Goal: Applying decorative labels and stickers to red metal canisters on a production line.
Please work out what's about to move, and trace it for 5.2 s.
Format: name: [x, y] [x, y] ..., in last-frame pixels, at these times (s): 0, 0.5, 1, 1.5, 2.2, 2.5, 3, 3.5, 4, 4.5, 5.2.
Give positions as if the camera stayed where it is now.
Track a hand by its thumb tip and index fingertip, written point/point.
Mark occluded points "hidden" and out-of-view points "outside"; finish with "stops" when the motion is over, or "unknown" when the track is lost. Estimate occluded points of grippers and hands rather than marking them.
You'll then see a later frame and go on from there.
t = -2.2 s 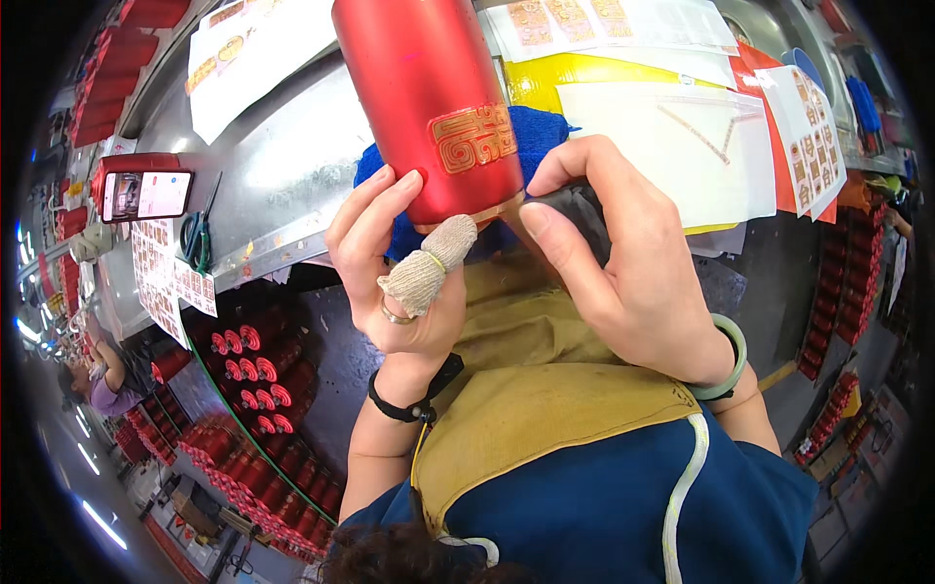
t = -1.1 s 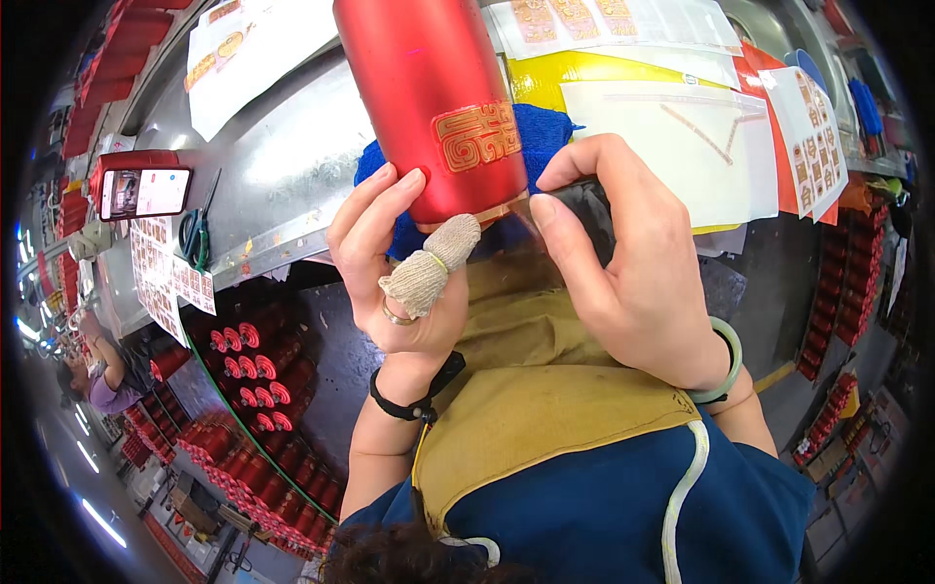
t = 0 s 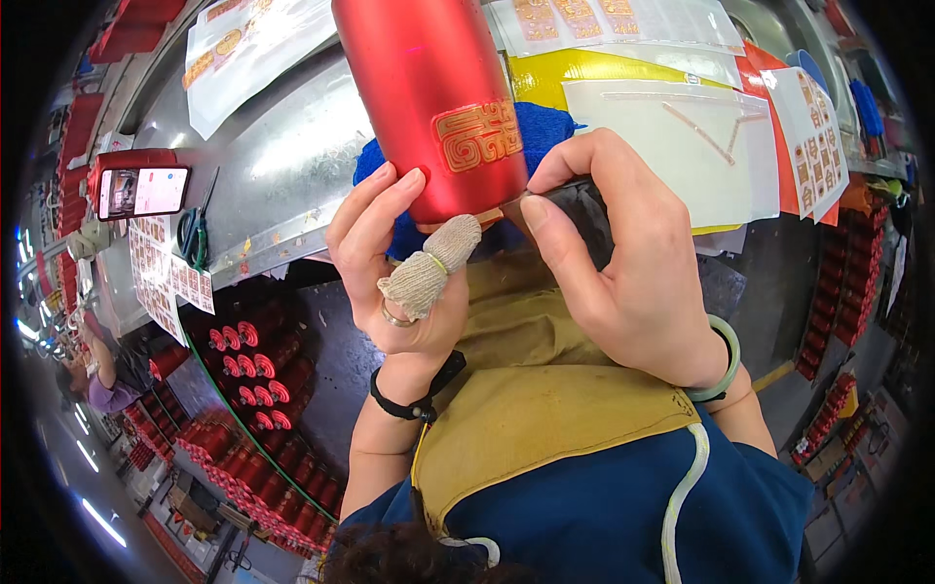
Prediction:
dark flat scraper card: [576, 219] [577, 224] [576, 224] [577, 221] [564, 218] [564, 218] [575, 214] [569, 218] [582, 207] [613, 203] [500, 205]
left hand: [473, 214]/[407, 180] [488, 234]/[421, 186] [483, 215]/[381, 131] [485, 246]/[375, 162] [464, 219]/[418, 191] [459, 219]/[426, 199] [453, 218]/[461, 207] [452, 214]/[451, 211] [451, 220]/[444, 202] [473, 212]/[475, 186] [466, 198]/[387, 149]
right hand: [541, 202]/[555, 185] [545, 206]/[554, 193] [542, 207]/[554, 190] [541, 203]/[550, 182] [511, 212]/[548, 186] [510, 211]/[547, 187] [528, 208]/[548, 183] [513, 212]/[546, 192] [546, 191]/[556, 181] [625, 146]/[614, 142] [582, 202]/[544, 184]

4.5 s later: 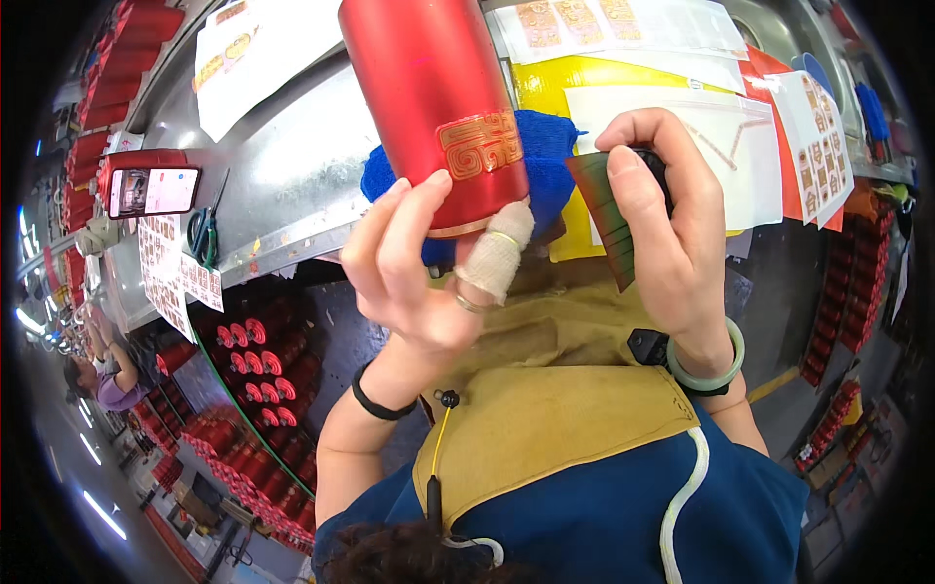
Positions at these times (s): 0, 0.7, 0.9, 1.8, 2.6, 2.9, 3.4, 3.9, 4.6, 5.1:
red metal canister with gold labels: [437, 105] [435, 94] [434, 98] [433, 93] stops
dark flat scraper card: [608, 209] [497, 211] [584, 169] [581, 107] [479, 53] [491, 202] [539, 209] [512, 229] [520, 224] [525, 221]
left hand: [474, 217]/[475, 193] [468, 203]/[391, 157] [468, 216]/[385, 159] [473, 228]/[358, 113] [475, 206]/[379, 128] [479, 198]/[381, 119] [503, 200]/[392, 110] [468, 196]/[412, 118] [452, 209]/[390, 148] [465, 195]/[446, 131]
right hand: [620, 154]/[610, 149] [577, 208]/[538, 192] [622, 173]/[605, 149] [605, 114]/[597, 81] [519, 77]/[494, 70] [518, 231]/[490, 215] [589, 215]/[562, 189] [547, 283]/[515, 248] [556, 264]/[522, 246] [565, 253]/[528, 232]

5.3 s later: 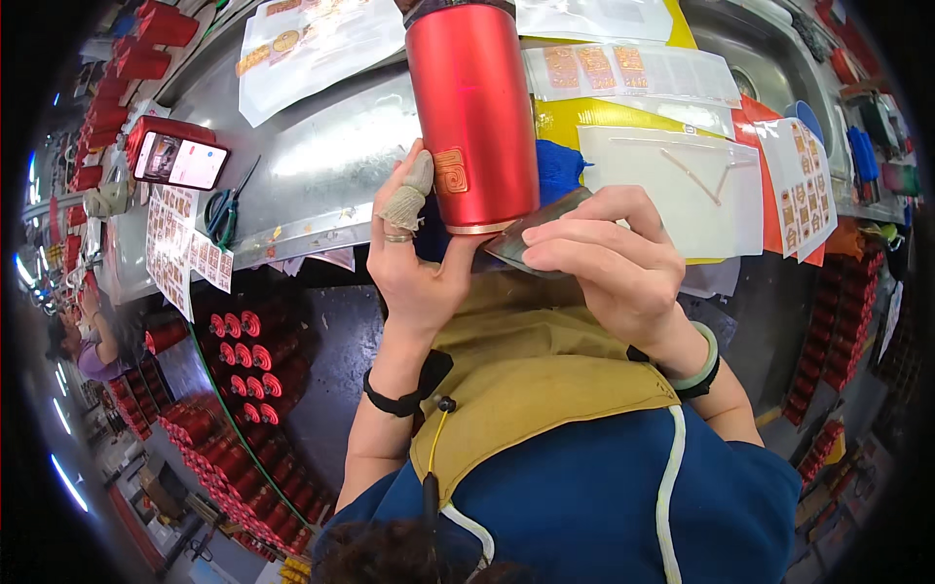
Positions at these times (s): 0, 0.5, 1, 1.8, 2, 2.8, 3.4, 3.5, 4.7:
dark flat scraper card: [533, 231] [535, 232] [536, 232] [532, 231] [536, 230] [539, 237] [529, 258] [536, 238] [604, 183]
left hand: [479, 220]/[437, 156] [477, 216]/[442, 165] [475, 217]/[434, 166] [478, 220]/[435, 167] [480, 218]/[447, 163] [472, 217]/[424, 168] [483, 216]/[427, 150] [485, 213]/[424, 146] [482, 234]/[416, 143]

